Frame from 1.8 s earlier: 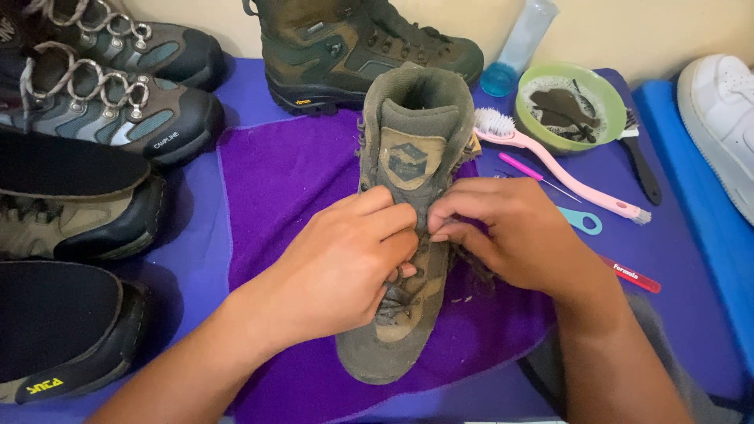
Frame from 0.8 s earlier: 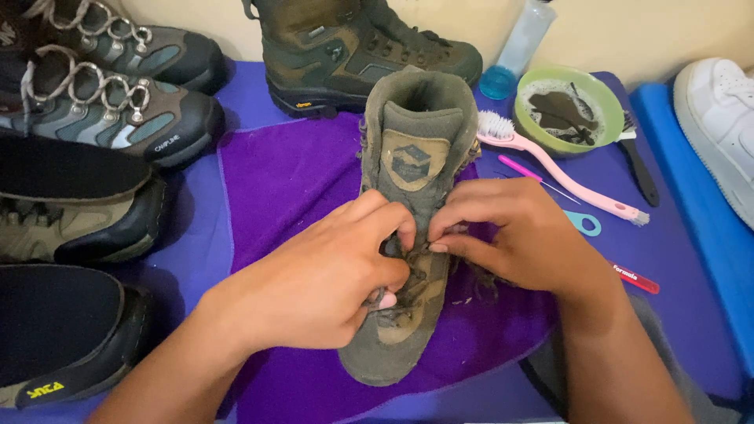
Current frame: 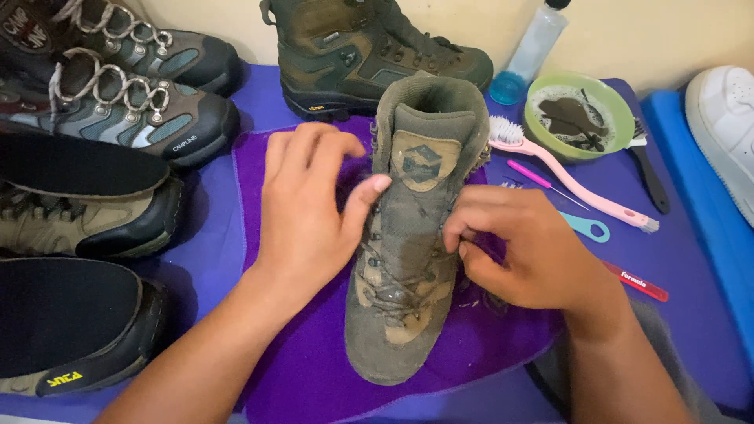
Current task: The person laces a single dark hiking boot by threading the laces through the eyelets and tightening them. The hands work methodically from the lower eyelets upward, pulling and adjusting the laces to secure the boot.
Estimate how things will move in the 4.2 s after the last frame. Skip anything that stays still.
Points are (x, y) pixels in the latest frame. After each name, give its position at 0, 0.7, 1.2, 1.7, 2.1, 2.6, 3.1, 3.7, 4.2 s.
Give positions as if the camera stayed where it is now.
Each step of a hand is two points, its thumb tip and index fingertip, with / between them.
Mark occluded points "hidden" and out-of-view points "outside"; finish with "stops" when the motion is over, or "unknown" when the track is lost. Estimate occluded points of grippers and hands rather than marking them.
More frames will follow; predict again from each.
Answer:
dusty olive and tan hiking boot: (412, 226) (411, 224) (406, 209) stops
dark brown bootlace: (424, 269) (413, 266) (413, 266) (413, 266) (385, 269) (386, 277) (385, 284) (388, 279) (394, 276)
left hand: (386, 175)/(361, 157) (393, 185)/(385, 184) (391, 165)/(375, 148) (375, 166)/(359, 139) (394, 211)/(382, 215) stops
right hand: (465, 241)/(453, 253) (433, 205)/(459, 181) (431, 185)/(458, 158) (445, 178)/(458, 155) (380, 264)/(404, 248) (407, 299)/(426, 308) (416, 350)/(448, 342) (396, 269)/(389, 272) (377, 313)/(404, 259)

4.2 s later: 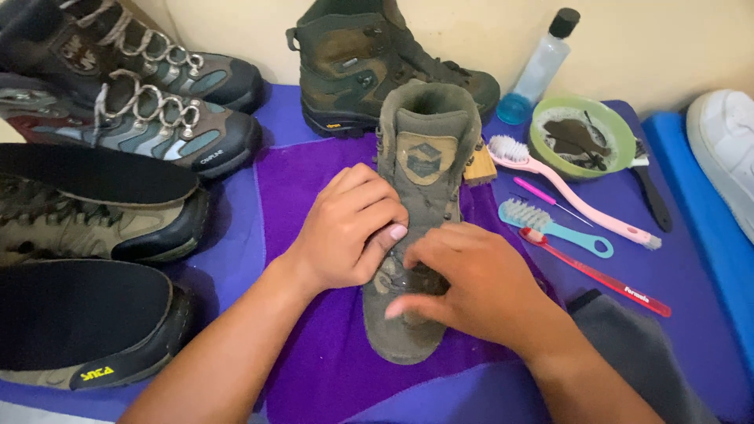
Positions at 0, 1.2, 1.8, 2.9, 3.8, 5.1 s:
right hand: (388, 319)/(415, 268) (417, 272)/(427, 252) (424, 292)/(432, 295) (420, 307)/(429, 316) (417, 309)/(431, 304) (437, 252)/(441, 282)

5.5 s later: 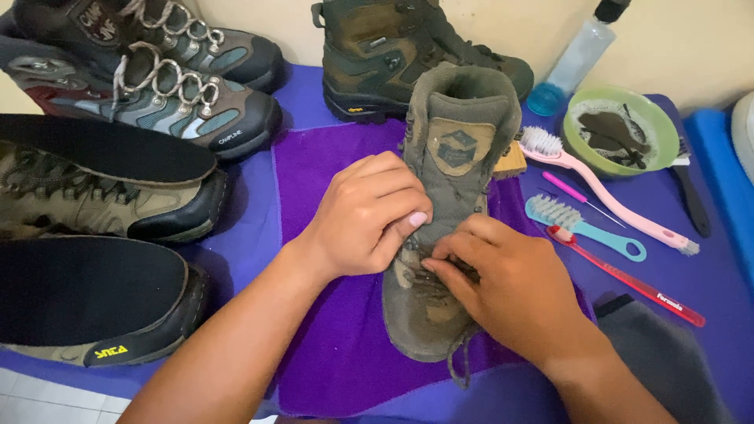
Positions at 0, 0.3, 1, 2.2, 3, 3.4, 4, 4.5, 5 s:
dark brown bootlace: (431, 271) (427, 273) (430, 277) (433, 279) (424, 281) (439, 275) (514, 274) (505, 303) (494, 297)
left hand: (425, 214)/(425, 214) (426, 211)/(418, 219) (389, 218)/(399, 226) (397, 219)/(392, 231) (413, 222)/(386, 231) (397, 218)/(394, 228) (448, 245)/(417, 241) (457, 294)/(436, 281) (458, 285)/(419, 280)
right hand: (428, 265)/(438, 261) (427, 279)/(440, 273) (435, 287)/(447, 288) (447, 299)/(462, 303) (423, 287)/(437, 296) (445, 274)/(457, 286) (573, 151)/(575, 183) (492, 236)/(487, 242) (485, 247)/(485, 244)

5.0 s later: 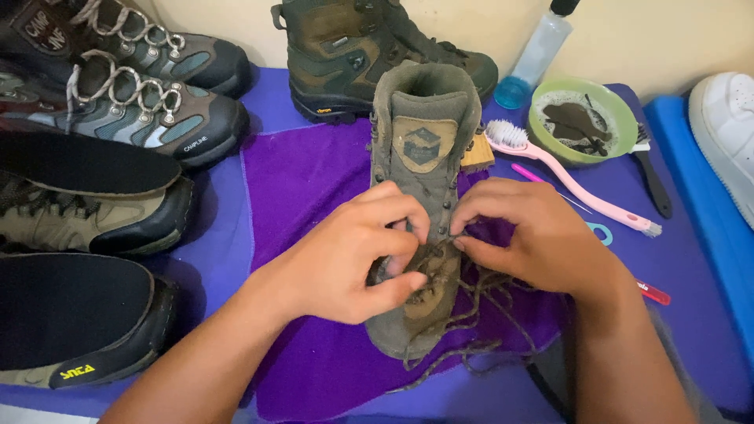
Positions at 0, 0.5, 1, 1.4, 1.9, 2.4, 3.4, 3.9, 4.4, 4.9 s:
left hand: (426, 279)/(389, 277) (387, 279)/(370, 281) (413, 271)/(395, 277) (433, 277)/(411, 241) (408, 263)/(399, 268) (418, 229)/(402, 240) (397, 209)/(387, 233) (416, 265)/(398, 263) (411, 208)/(380, 238) (415, 257)/(396, 257)
right hand: (456, 241)/(455, 238) (456, 243)/(454, 241) (457, 245)/(444, 236) (452, 254)/(441, 235) (471, 247)/(440, 233) (471, 249)/(441, 237) (479, 245)/(442, 236) (458, 244)/(453, 238) (468, 251)/(452, 239) (477, 242)/(455, 238)

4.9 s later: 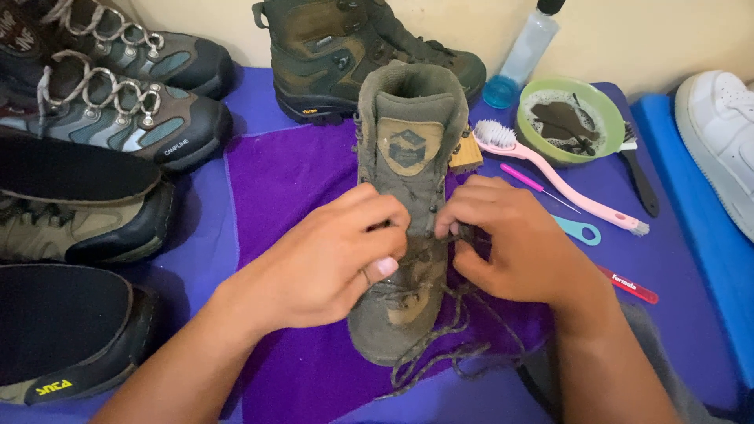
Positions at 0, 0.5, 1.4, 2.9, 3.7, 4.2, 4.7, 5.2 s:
left hand: (401, 262)/(381, 263) (389, 237)/(376, 255) (410, 256)/(391, 253) (400, 264)/(369, 274) (406, 254)/(385, 259) (406, 304)/(355, 274) (395, 253)/(331, 262) (416, 294)/(403, 252)
right hand: (464, 245)/(443, 242) (456, 210)/(448, 207) (458, 230)/(473, 229) (478, 208)/(493, 234) (488, 172)/(526, 209) (463, 212)/(469, 205) (456, 219)/(454, 213) (448, 218)/(443, 211)

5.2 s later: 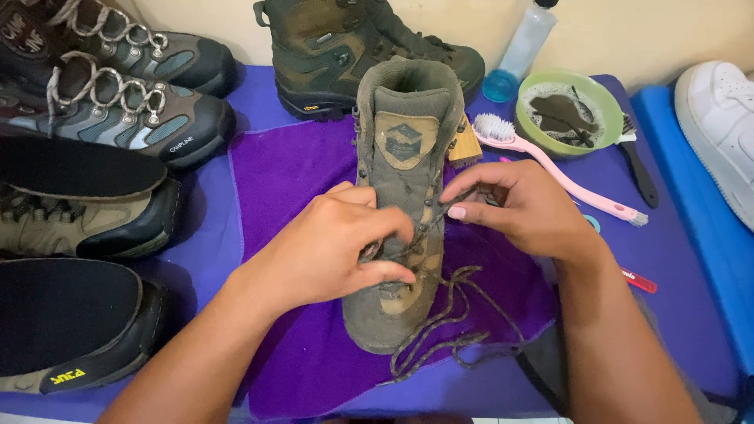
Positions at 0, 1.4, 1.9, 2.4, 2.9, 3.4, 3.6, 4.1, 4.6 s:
dark brown bootlace: (448, 278) (444, 276) (445, 276) (445, 276) (445, 277) (445, 277) (443, 276) (389, 277) (377, 269)
left hand: (416, 284)/(403, 243) (407, 238)/(391, 244) (412, 253)/(397, 250) (403, 254)/(389, 261) (393, 256)/(385, 267) (385, 260)/(381, 268) (395, 259)/(375, 266) (364, 202)/(351, 205) (386, 237)/(348, 218)
right hand: (448, 210)/(442, 204) (429, 239)/(430, 231) (427, 239)/(427, 230) (421, 241)/(423, 231) (417, 248)/(422, 233) (418, 243)/(428, 228) (418, 244)/(428, 230) (399, 265)/(408, 250) (376, 287)/(385, 280)

